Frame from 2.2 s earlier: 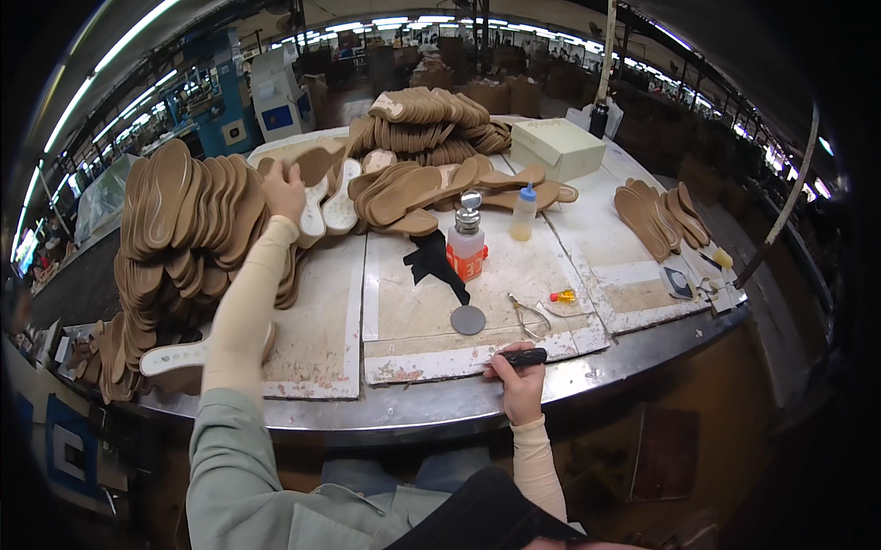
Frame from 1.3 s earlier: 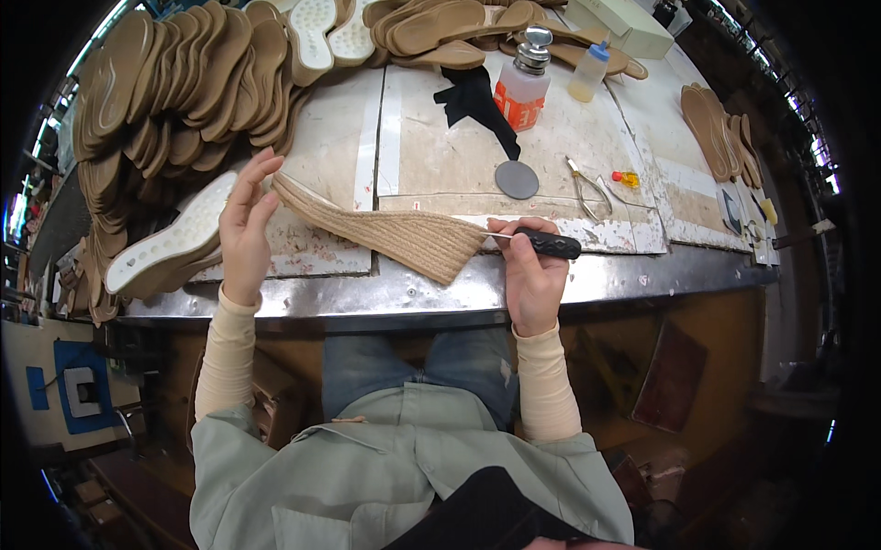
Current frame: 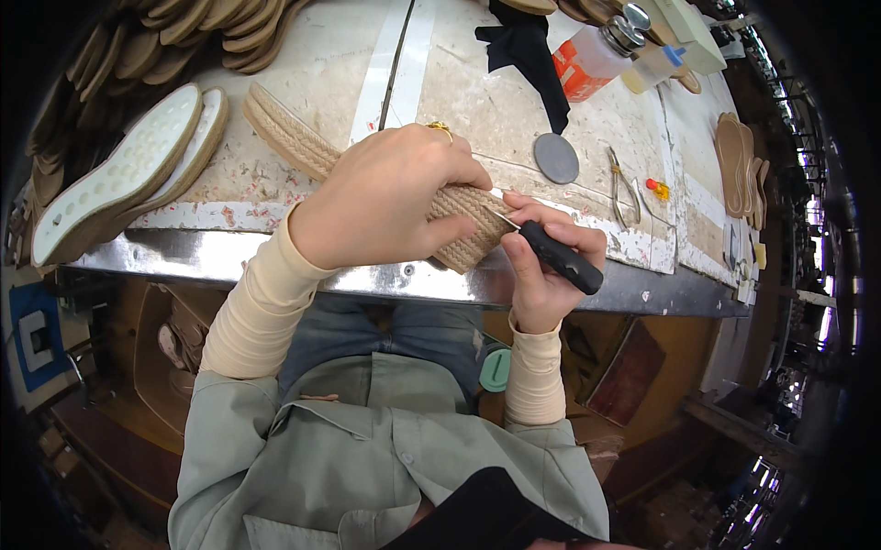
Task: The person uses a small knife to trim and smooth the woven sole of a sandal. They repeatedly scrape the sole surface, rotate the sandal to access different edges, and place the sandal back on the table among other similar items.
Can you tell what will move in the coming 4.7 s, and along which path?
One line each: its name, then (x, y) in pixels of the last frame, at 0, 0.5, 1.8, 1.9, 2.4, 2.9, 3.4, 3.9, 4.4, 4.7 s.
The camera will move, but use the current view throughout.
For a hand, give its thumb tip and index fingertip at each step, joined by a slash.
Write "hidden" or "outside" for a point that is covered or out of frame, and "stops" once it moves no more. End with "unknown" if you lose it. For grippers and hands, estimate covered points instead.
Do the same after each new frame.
small black-handled knife: (551, 250) (552, 253) (551, 237) (552, 238) (568, 233) (545, 257) (544, 256) (514, 279) (528, 272) (513, 279)
left hand: (465, 221)/(476, 187) (467, 196)/(469, 185) (466, 200)/(470, 189) (466, 199)/(473, 191) (464, 200)/(472, 192) (472, 235)/(478, 198) stops
right hand: (498, 241)/(551, 229) (503, 246)/(556, 233) (505, 236)/(551, 219) (506, 237)/(551, 222) (534, 238)/(571, 216) (502, 251)/(544, 243) (497, 252)/(541, 238) (475, 252)/(517, 259) (484, 256)/(532, 254) (473, 256)/(511, 263)

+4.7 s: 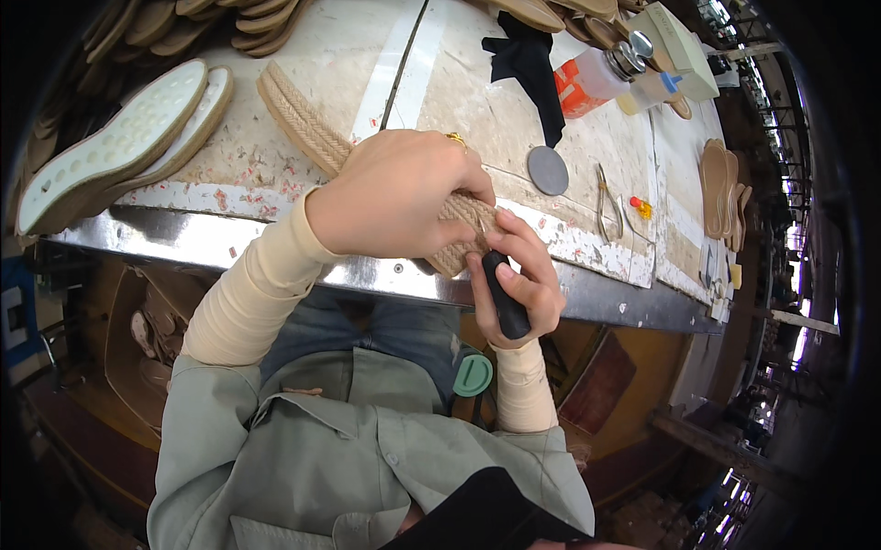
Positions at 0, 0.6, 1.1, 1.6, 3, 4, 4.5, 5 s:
small black-handled knife: (501, 283) (509, 279) (540, 258) (541, 261) (543, 258) (536, 277) stops
right hand: (463, 259)/(501, 267) (469, 260)/(509, 263) (503, 253)/(546, 241) (500, 253)/(542, 247) (511, 250)/(547, 244) (497, 259)/(536, 252) stops

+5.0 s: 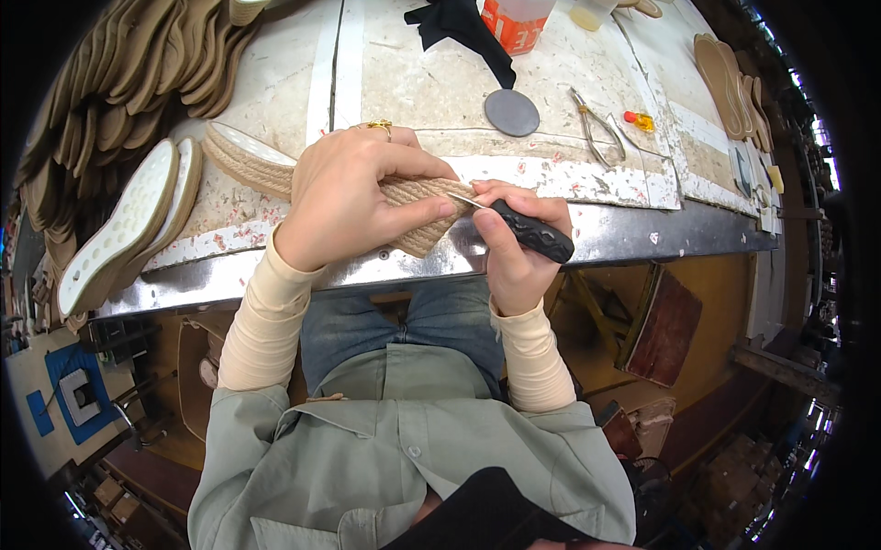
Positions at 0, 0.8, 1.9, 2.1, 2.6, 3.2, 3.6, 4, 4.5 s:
woven jute wedge sandal sole: (339, 190) (338, 191) (337, 198) (330, 191) (325, 184) (323, 188) (321, 191) stops
small black-handled knife: (522, 227) (536, 213) (541, 215) (515, 201) (472, 196) (482, 199) (474, 208) (491, 200) (480, 215)
left hand: (445, 211)/(437, 177) (443, 211)/(433, 183) (370, 222)/(389, 152) (356, 208)/(364, 159) (376, 188)/(378, 164) (377, 186)/(380, 172) (380, 197)/(385, 175) stops
right hand: (476, 216)/(513, 203) (512, 199)/(521, 185) (514, 202)/(532, 188) (473, 195)/(507, 170) (424, 201)/(455, 173) (440, 192)/(478, 169) (426, 205)/(460, 185) (443, 198)/(482, 174) (431, 210)/(468, 192)

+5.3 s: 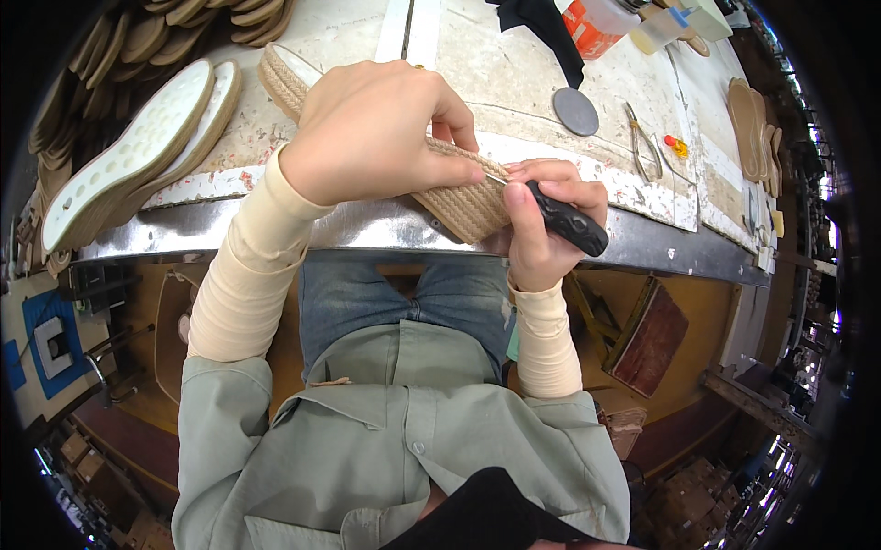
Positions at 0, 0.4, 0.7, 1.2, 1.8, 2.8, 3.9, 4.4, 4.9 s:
small black-handled knife: (555, 212) (563, 215) (558, 218) (562, 198) (558, 213) (621, 219) (544, 228) (598, 195) (517, 188)
left hand: (461, 167)/(447, 147) (462, 161)/(449, 146) (465, 165)/(445, 149) (461, 164)/(449, 147) (462, 183)/(452, 150) (438, 196)/(464, 136) (479, 185)/(471, 161) (452, 187)/(409, 96) (429, 166)/(366, 79)
right hand: (505, 187)/(549, 187) (516, 197)/(560, 191) (512, 196)/(556, 194) (527, 174)/(562, 169) (515, 194)/(560, 188) (598, 205)/(621, 194) (520, 214)/(545, 199) (581, 191)/(589, 170) (485, 187)/(506, 164)

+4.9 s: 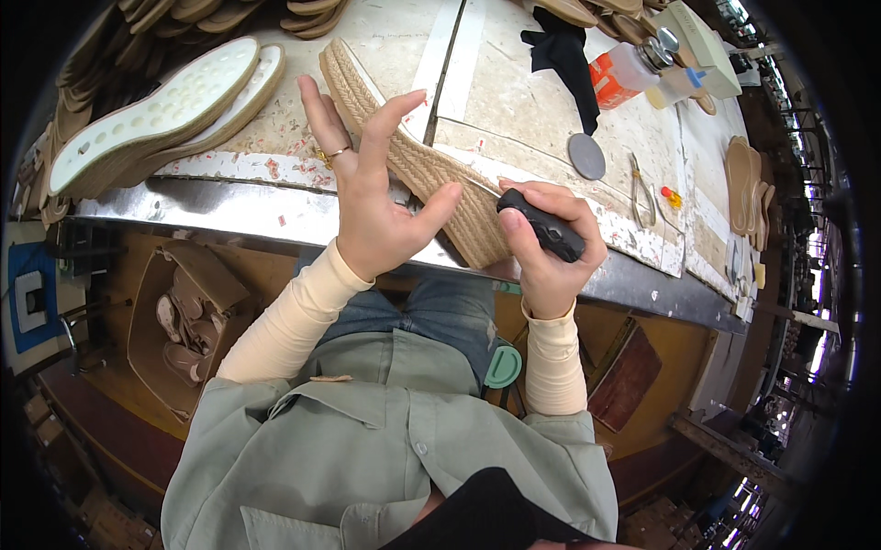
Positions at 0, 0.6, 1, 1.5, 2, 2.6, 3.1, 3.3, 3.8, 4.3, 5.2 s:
small black-handled knife: (530, 220) (548, 227) (528, 231) (533, 237) (526, 244) (532, 236) (529, 233) (527, 232) (524, 222) (521, 203) (520, 211)
left hand: (453, 188)/(416, 96) (452, 180)/(416, 116) (456, 183)/(414, 115) (457, 192)/(415, 115) (458, 195)/(417, 120) (457, 187)/(417, 117) (455, 185)/(418, 117) (451, 182)/(420, 115) (447, 179)/(423, 117) (438, 172)/(413, 91) (440, 170)/(366, 59)
right hand: (501, 215)/(524, 197) (517, 219)/(540, 211) (502, 220)/(524, 211) (505, 231)/(531, 218) (500, 230)/(527, 231) (506, 225)/(531, 218) (502, 221)/(525, 215) (505, 218)/(529, 211) (498, 210)/(520, 200) (490, 192)/(509, 177) (494, 193)/(516, 190)

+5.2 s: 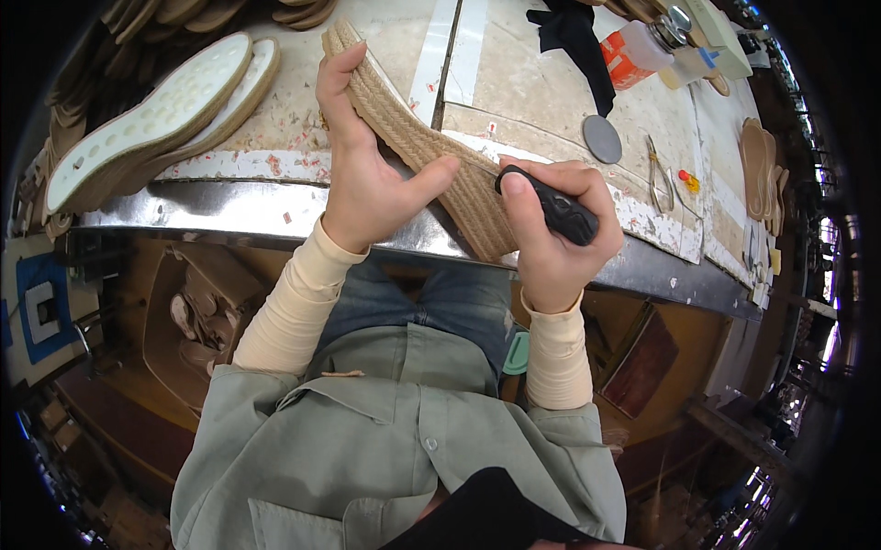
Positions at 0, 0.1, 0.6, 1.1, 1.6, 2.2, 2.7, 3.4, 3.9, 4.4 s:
small black-handled knife: (537, 199) (544, 206) (538, 206) (545, 205) (553, 201) (527, 198) (528, 185) (543, 197) (542, 198) (532, 165)
left hand: (450, 158)/(363, 44) (452, 158)/(362, 45) (452, 159)/(365, 45) (457, 160)/(369, 47) (456, 163)/(370, 47) (440, 155)/(366, 48) (434, 152)/(366, 57) (441, 151)/(363, 55) (447, 157)/(368, 57) (425, 148)/(361, 55)
right hand: (508, 181)/(532, 176) (512, 185)/(536, 179) (516, 178)/(532, 178) (521, 179)/(533, 177) (530, 178)/(542, 174) (495, 184)/(517, 168) (501, 171)/(524, 164) (516, 175)/(532, 172) (515, 178)/(532, 176) (501, 153)/(519, 151)

